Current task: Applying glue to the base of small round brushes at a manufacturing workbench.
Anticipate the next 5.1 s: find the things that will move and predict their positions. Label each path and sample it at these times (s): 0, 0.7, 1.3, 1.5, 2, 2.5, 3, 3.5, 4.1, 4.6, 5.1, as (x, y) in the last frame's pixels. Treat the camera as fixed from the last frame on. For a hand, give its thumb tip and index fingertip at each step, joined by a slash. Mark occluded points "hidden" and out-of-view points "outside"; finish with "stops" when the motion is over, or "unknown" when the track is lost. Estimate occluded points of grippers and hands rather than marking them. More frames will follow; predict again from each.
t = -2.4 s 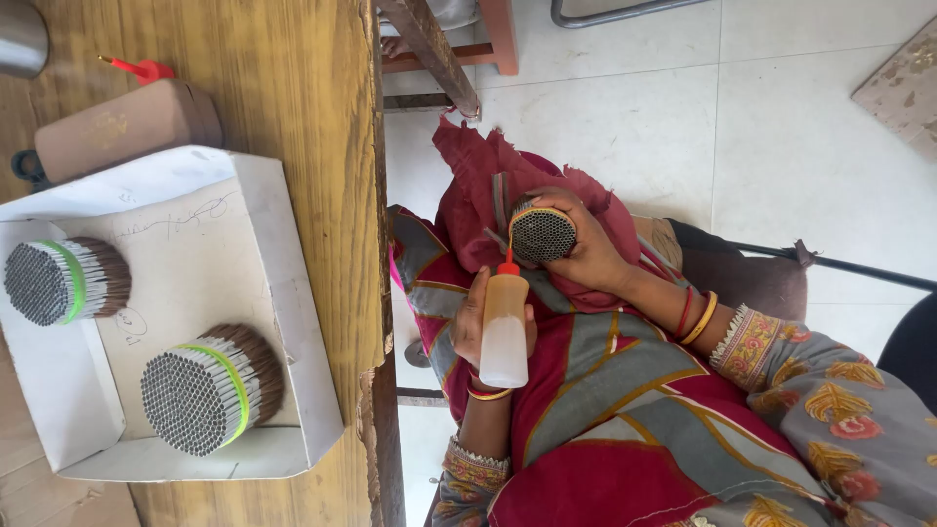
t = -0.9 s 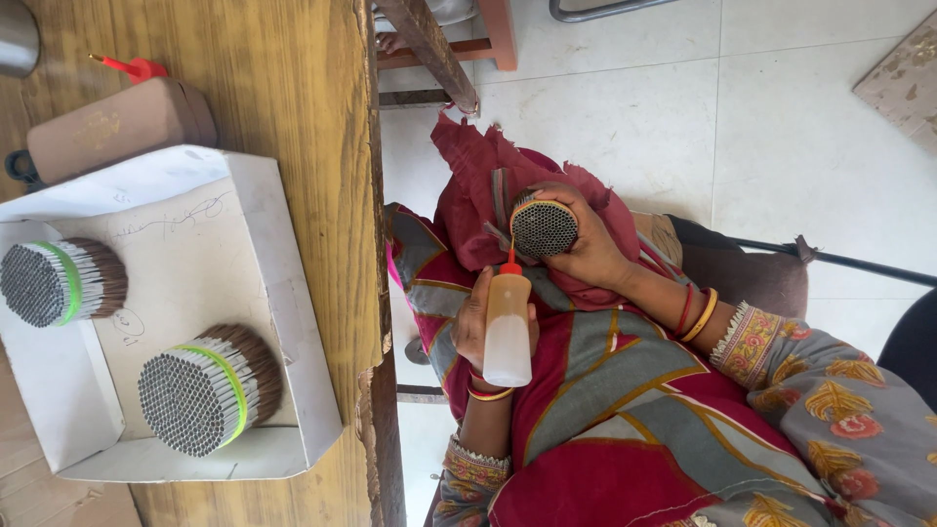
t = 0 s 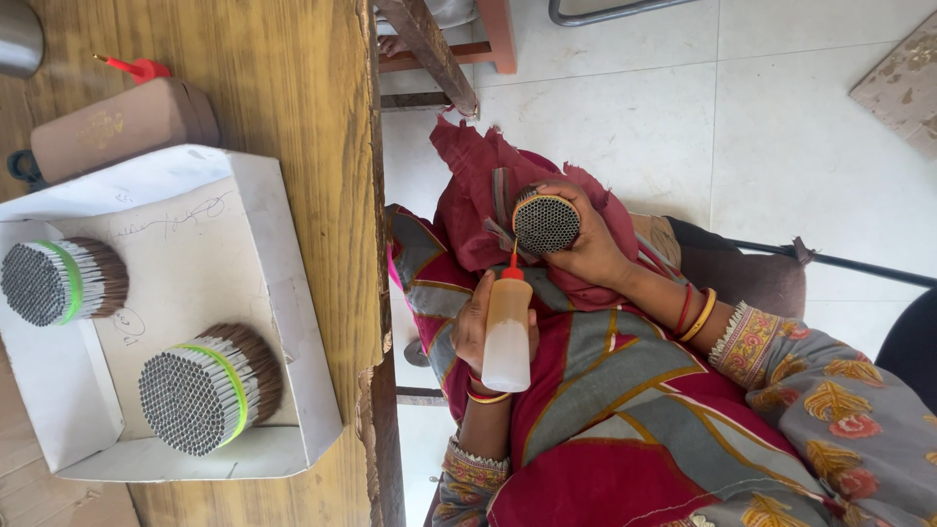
plastic glue bottle with red nozzle: (508, 329) (515, 336) (529, 321) (528, 322) (533, 323) (532, 334) (540, 326) stops
brush bundle with orange rubber band: (546, 222) (545, 221) (535, 229) (535, 230) (534, 229) (535, 216) (534, 223) (524, 223) (528, 219) stops
left hand: (532, 303)/(492, 278) (540, 310)/(507, 286) (553, 295)/(511, 267) (555, 294)/(510, 264) (559, 297)/(516, 269) (562, 308)/(522, 275) (568, 301)/(524, 268) (562, 311)/(521, 280) (567, 305)/(522, 275) (569, 303)/(525, 270) (568, 307)/(525, 279)
right hand: (536, 252)/(543, 192) (534, 251)/(542, 192) (527, 262)/(529, 201) (526, 263)/(528, 202) (526, 264)/(528, 202) (526, 250)/(532, 186) (524, 254)/(527, 193) (515, 253)/(518, 197) (518, 247)/(523, 191) stops

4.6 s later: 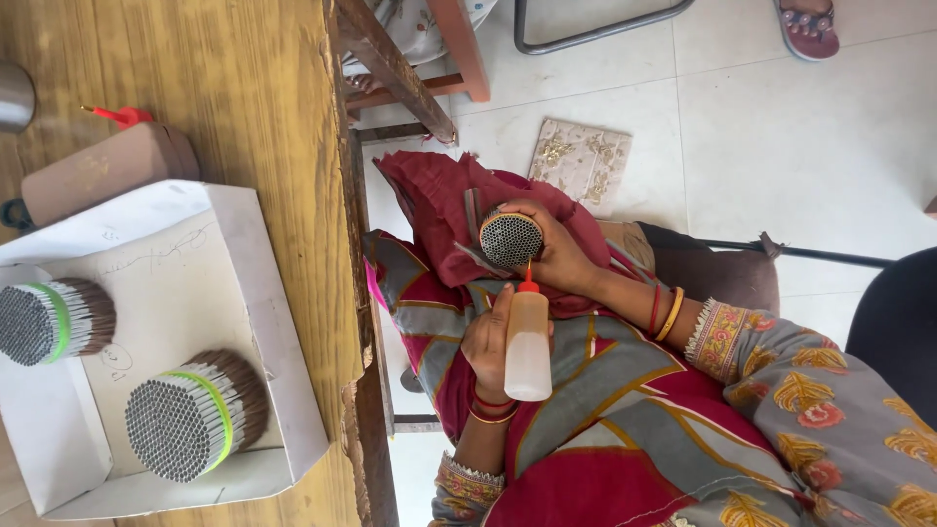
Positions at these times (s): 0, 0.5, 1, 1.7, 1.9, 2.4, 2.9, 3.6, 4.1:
plastic glue bottle with red nozzle: (527, 341) (523, 344) (524, 335) (506, 343) (508, 344) (512, 340) (518, 339) (510, 335) (510, 328)
left hand: (550, 315)/(505, 287) (548, 319)/(506, 295) (547, 308)/(500, 278) (529, 315)/(498, 297) (529, 315)/(500, 299) (529, 309)/(498, 297) (538, 312)/(498, 292) (531, 306)/(501, 293) (529, 300)/(488, 284)

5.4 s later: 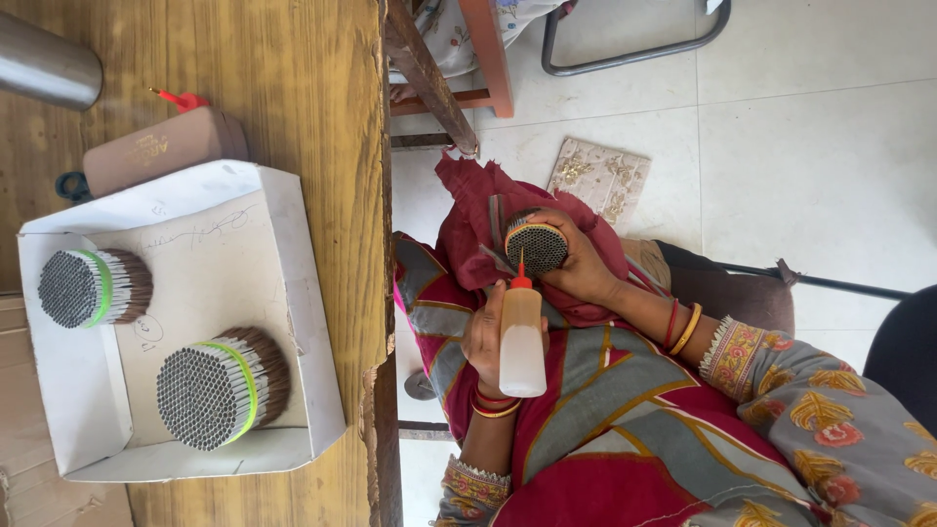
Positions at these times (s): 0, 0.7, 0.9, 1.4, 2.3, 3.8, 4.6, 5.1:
plastic glue bottle with red nozzle: (521, 337) (512, 331) (512, 330) (533, 347) (533, 334) (483, 331) (462, 285) (481, 322)
brush bundle with orange rubber band: (536, 244) (536, 249) (535, 249) (532, 245) (529, 249) (536, 234) (514, 195) (546, 202)
left hand: (543, 311)/(504, 290) (532, 305)/(504, 290) (532, 303)/(502, 288) (556, 321)/(523, 300) (554, 307)/(510, 281) (511, 313)/(477, 284) (457, 283)/(484, 255) (499, 316)/(494, 277)
right hand: (531, 273)/(530, 222) (532, 275)/(529, 225) (533, 275)/(530, 225) (524, 277)/(528, 218) (521, 279)/(523, 225) (528, 263)/(533, 205) (507, 233)/(508, 163) (528, 236)/(543, 173)

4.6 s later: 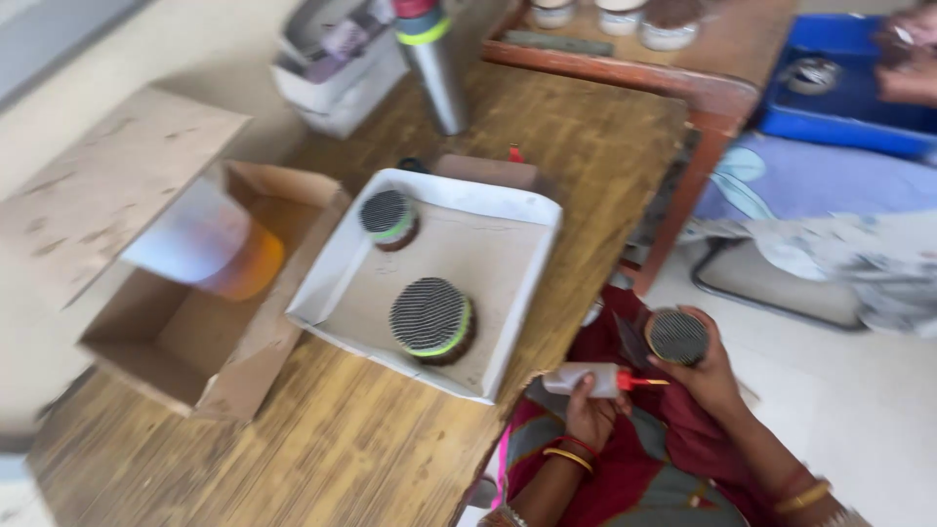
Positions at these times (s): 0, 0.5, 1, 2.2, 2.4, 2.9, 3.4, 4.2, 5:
plastic glue bottle with red nozzle: (587, 381) (599, 410) (631, 421) (656, 440) (658, 437) (661, 445) (666, 445) (648, 421) (648, 419)
brush bundle with orange rubber band: (676, 335) (705, 353) (698, 363) (692, 361) (691, 362) (690, 361) (687, 361) (684, 367) (678, 369)
left hand: (587, 375)/(618, 370) (621, 411)/(625, 385) (665, 414)/(641, 375) (690, 433)/(665, 391) (690, 427)/(666, 388) (692, 434)/(660, 387) (698, 437)/(671, 393) (682, 411)/(663, 387) (680, 407)/(652, 378)
right hand: (653, 361)/(685, 310) (674, 371)/(714, 330) (672, 379)/(710, 338) (666, 380)/(700, 335) (667, 382)/(700, 336) (662, 380)/(698, 337) (662, 380)/(698, 336) (661, 387)/(693, 344) (662, 388)/(687, 348)

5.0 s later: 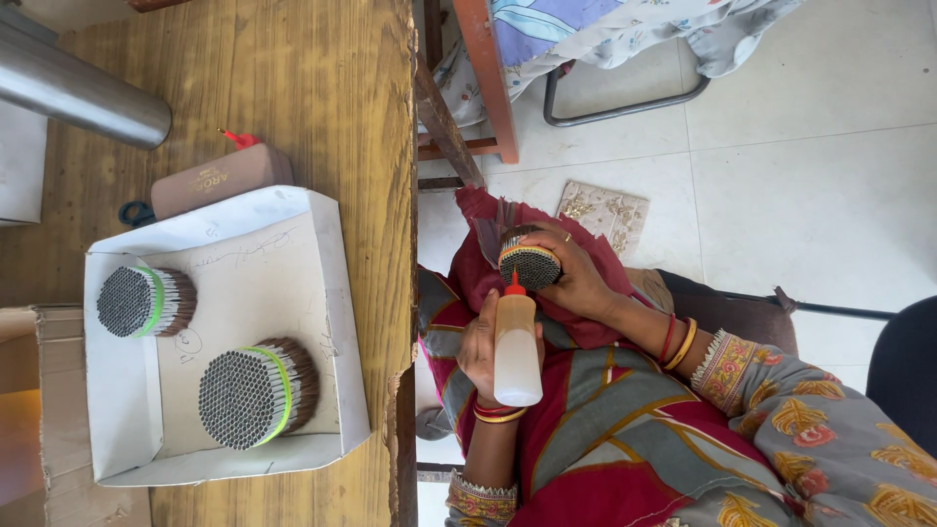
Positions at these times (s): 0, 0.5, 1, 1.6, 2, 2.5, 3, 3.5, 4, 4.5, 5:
plastic glue bottle with red nozzle: (515, 346) (518, 343) (504, 348) (477, 351) (509, 354) (529, 351) (535, 347) (486, 355) (488, 323) (573, 303) (579, 294)
brush bundle with orange rubber band: (529, 261) (528, 260) (538, 257) (542, 243) (543, 248) (540, 249) (537, 251) (552, 235) (612, 170) (625, 168) (615, 169)
left hand: (537, 316)/(501, 301) (540, 315)/(503, 300) (527, 319)/(493, 298) (501, 332)/(477, 300) (538, 327)/(502, 300) (554, 324)/(523, 302) (556, 318)/(519, 300) (510, 338)/(477, 303) (516, 308)/(489, 267) (615, 279)/(574, 236) (612, 266)/(568, 223)
right hand: (525, 283)/(525, 238) (525, 285)/(524, 240) (527, 285)/(533, 230) (525, 278)/(540, 214) (529, 280)/(542, 219) (528, 282)/(537, 223) (527, 283)/(536, 227) (533, 269)/(551, 205) (573, 203)/(629, 134) (583, 202)/(645, 131) (580, 202)/(634, 133)

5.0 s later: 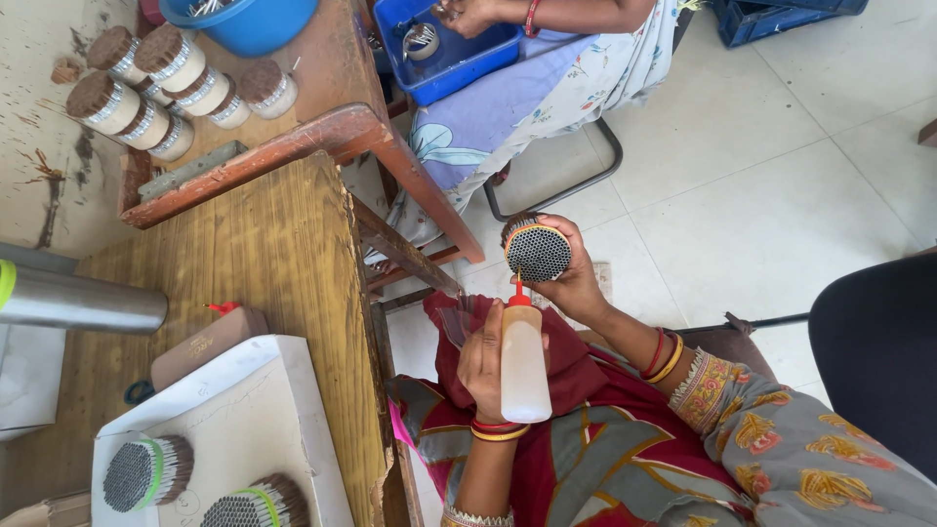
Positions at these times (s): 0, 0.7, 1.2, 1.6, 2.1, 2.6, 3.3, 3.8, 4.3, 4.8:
plastic glue bottle with red nozzle: (523, 360) (528, 362) (534, 372) (524, 380) (527, 381) (525, 378) (528, 363) (527, 367) (523, 370) (514, 375)
brush bundle with orange rubber band: (536, 250) (532, 253) (535, 252) (539, 241) (536, 244) (536, 244) (530, 251) (529, 253) (526, 258) (516, 274)
left hand: (545, 330)/(496, 302) (552, 332)/(506, 307) (558, 344)/(517, 322) (551, 351)/(520, 331) (554, 353)/(525, 335) (551, 348)/(517, 326) (551, 333)/(501, 309) (549, 337)/(501, 311) (546, 339)/(505, 322) (535, 342)/(502, 325)
right hand: (517, 283)/(540, 220) (513, 286)/(533, 222) (513, 284)/(536, 221) (516, 276)/(543, 210) (514, 276)/(540, 212) (512, 278)/(538, 214) (511, 282)/(533, 221) (511, 285)/(533, 223) (507, 290)/(528, 230) (503, 302)/(516, 246)

